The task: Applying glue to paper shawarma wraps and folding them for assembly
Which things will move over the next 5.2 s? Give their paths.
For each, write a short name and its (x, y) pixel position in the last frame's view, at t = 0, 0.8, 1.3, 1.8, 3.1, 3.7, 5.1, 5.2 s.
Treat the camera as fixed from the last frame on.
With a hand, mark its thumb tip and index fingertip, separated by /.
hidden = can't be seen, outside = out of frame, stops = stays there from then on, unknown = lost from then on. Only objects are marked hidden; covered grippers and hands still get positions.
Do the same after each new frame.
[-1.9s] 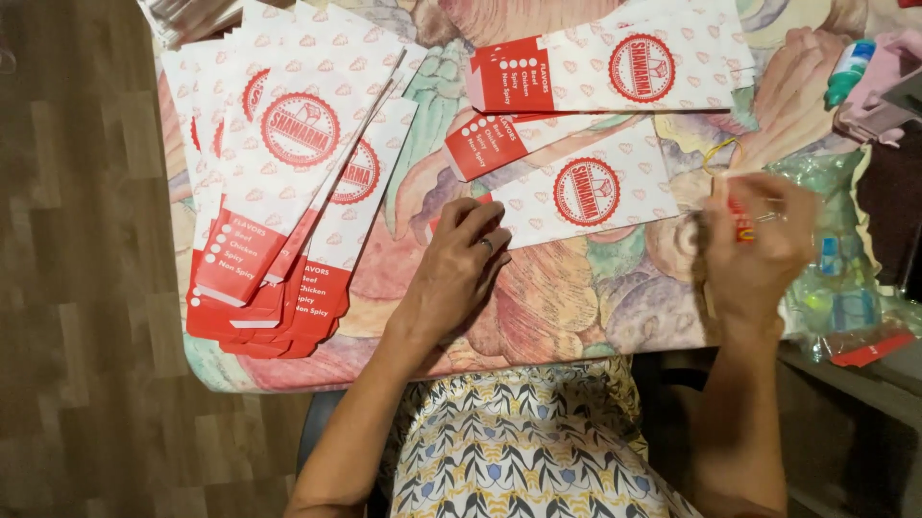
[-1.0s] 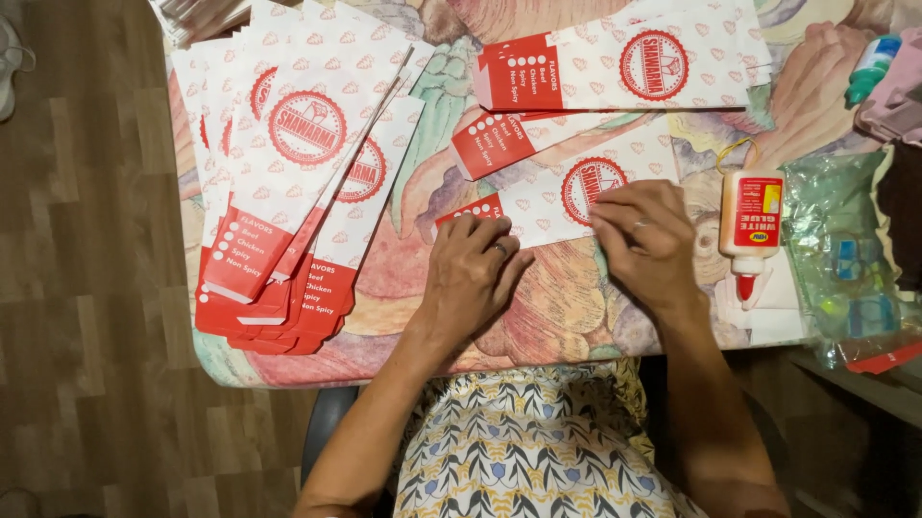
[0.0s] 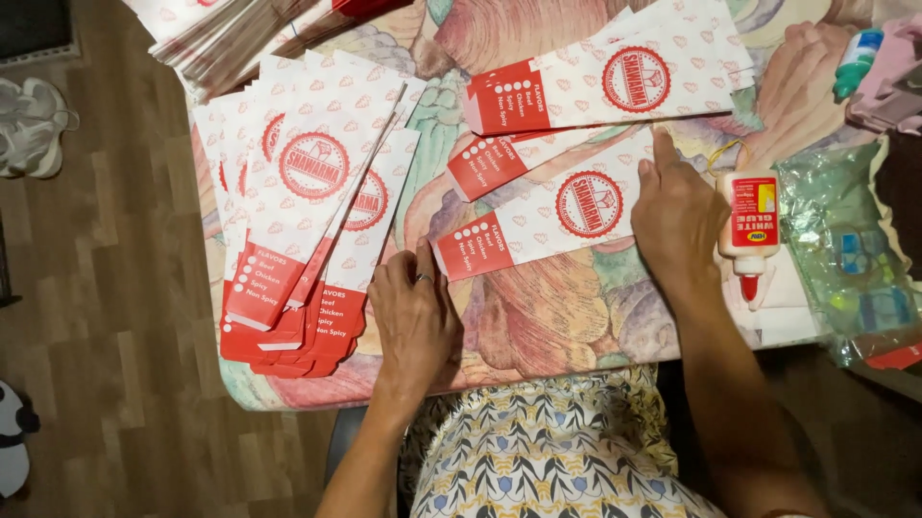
white glue bottle with red cap: (749, 223) (749, 223) (749, 223) (749, 219) (751, 230) (795, 223) (735, 244) (731, 242)
red and white shawarma wrapper: (555, 213) (495, 152) (284, 182) (283, 191) stops
red and white shawarma wrapper: (601, 83) (601, 83) (603, 118) (580, 212) (585, 206) (587, 204) (564, 218) (566, 218)
left hand: (443, 273)/(429, 240) (422, 234)/(417, 226) (350, 251)/(290, 219) (528, 263)/(520, 238) (506, 225)/(502, 225) (504, 221)/(503, 221) (521, 253)/(522, 238) (512, 249)/(519, 240)
right hand: (643, 166)/(652, 141) (664, 164)/(665, 136) (632, 160)/(603, 133) (737, 225)/(785, 187) (741, 226)/(791, 226) (789, 217)/(844, 222) (734, 229)/(769, 199) (714, 233)/(735, 199)

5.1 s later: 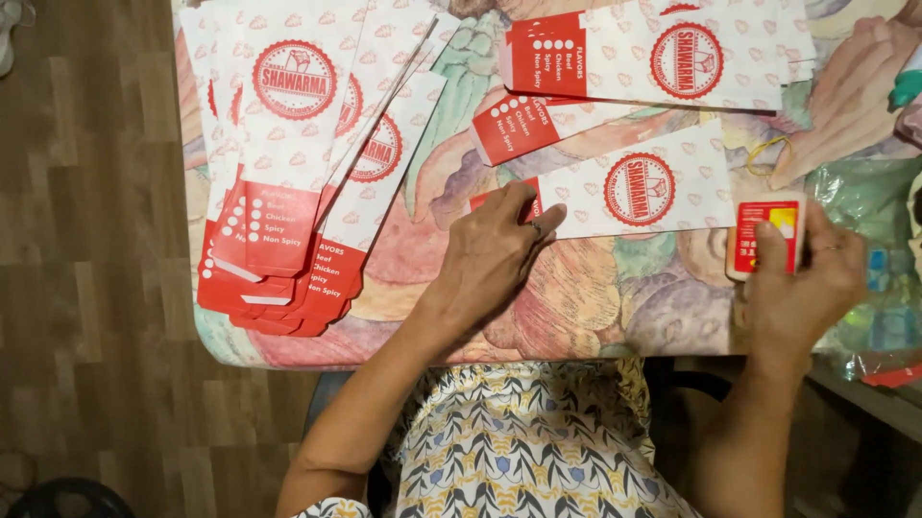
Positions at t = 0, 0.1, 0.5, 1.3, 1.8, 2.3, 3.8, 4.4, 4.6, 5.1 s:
white glue bottle with red cap: (765, 242) (766, 239) (784, 244) (784, 244) (784, 244) (784, 244) (797, 236) (718, 220) (782, 226) (819, 226)
red and white shawarma wrapper: (605, 193) (606, 192) (614, 189) (610, 193) (610, 186) (613, 189) (607, 180) (608, 174) stops
left hand: (549, 226)/(551, 209) (539, 220)/(547, 211) (551, 237)/(559, 214) (584, 227)/(566, 173) (582, 225)/(565, 166) (558, 220)/(548, 197) (535, 204)/(519, 216) (526, 188)/(524, 186) stops
right hand: (771, 226)/(816, 198) (752, 228)/(786, 194) (650, 249)/(661, 218) (656, 218)/(682, 197) (663, 168)/(707, 123) (722, 119)/(736, 95) (787, 236)/(830, 226) (716, 217)/(746, 207) (775, 218)/(827, 218) (821, 219)/(872, 222)

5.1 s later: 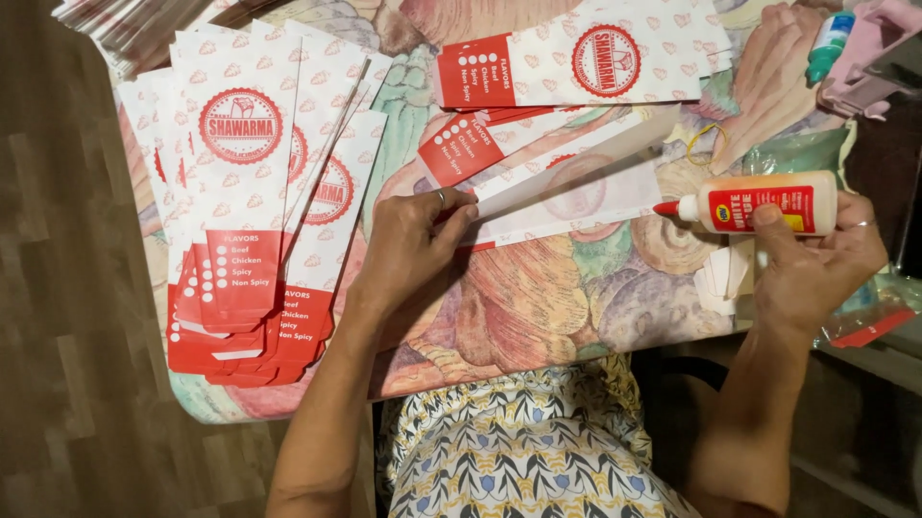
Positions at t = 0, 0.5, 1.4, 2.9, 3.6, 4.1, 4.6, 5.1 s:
white glue bottle with red cap: (759, 206) (763, 205) (471, 246) (689, 242) stops
red and white shawarma wrapper: (555, 184) (555, 182) (537, 171) (537, 195) (536, 193) (541, 187) stops
left hand: (472, 210)/(472, 202) (471, 206)/(471, 202) (453, 193)/(459, 199) (483, 255)/(474, 221) (521, 242)/(511, 230) (506, 232)/(487, 187) (506, 234)/(493, 196) (521, 236)/(510, 211)
right hand: (760, 199)/(805, 196) (761, 199)/(808, 198) (479, 250)/(505, 222) (535, 254)/(535, 235) (545, 248)/(536, 213) (540, 207)/(536, 159) (581, 199)/(587, 159) (590, 210)/(594, 202)

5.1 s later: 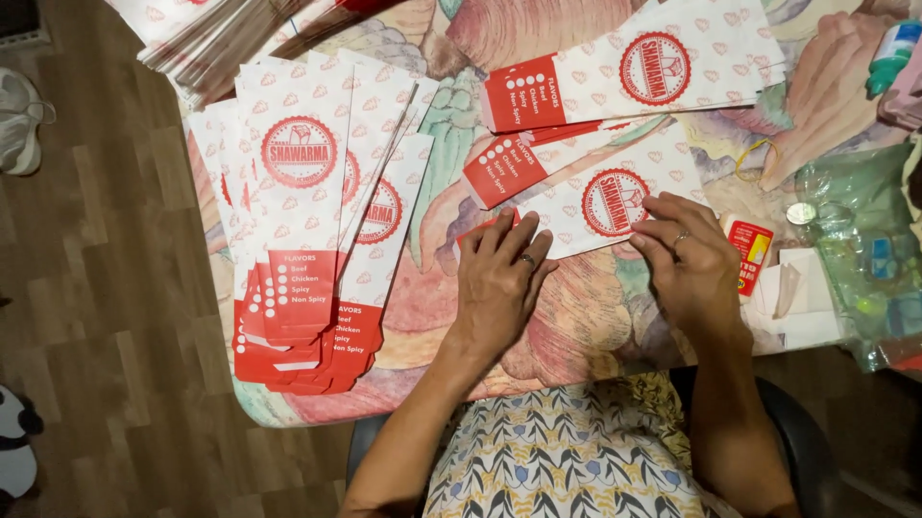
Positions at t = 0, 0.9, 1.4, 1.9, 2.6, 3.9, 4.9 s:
white glue bottle with red cap: (746, 256) (746, 256) (746, 256) (746, 256) (746, 256) (853, 258) (856, 235)
red and white shawarma wrapper: (581, 210) (589, 215) (373, 190) (294, 225) (302, 232) stops
red and white shawarma wrapper: (619, 76) (619, 76) (619, 76) (619, 76) (619, 76) (581, 221) (590, 216)
left hand: (562, 260)/(550, 235) (556, 261)/(549, 251) (318, 253)/(314, 233) (286, 270)/(272, 275) (400, 236)/(390, 222) (537, 271)/(536, 273) (524, 252)/(522, 251)
right hand: (632, 234)/(635, 226) (705, 234)/(713, 215) (619, 191)/(625, 170) (528, 194)/(550, 142) (534, 203)/(547, 160) (825, 256)/(872, 242) (818, 221)/(879, 241)

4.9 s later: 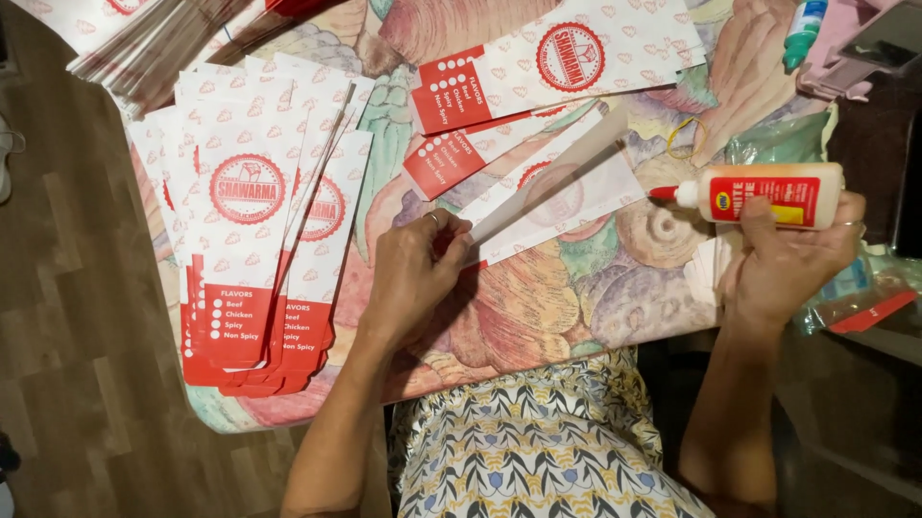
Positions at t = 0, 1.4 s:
white glue bottle with red cap: (761, 196) (511, 252)
right hand: (744, 191)/(799, 205) (545, 244)/(595, 214)

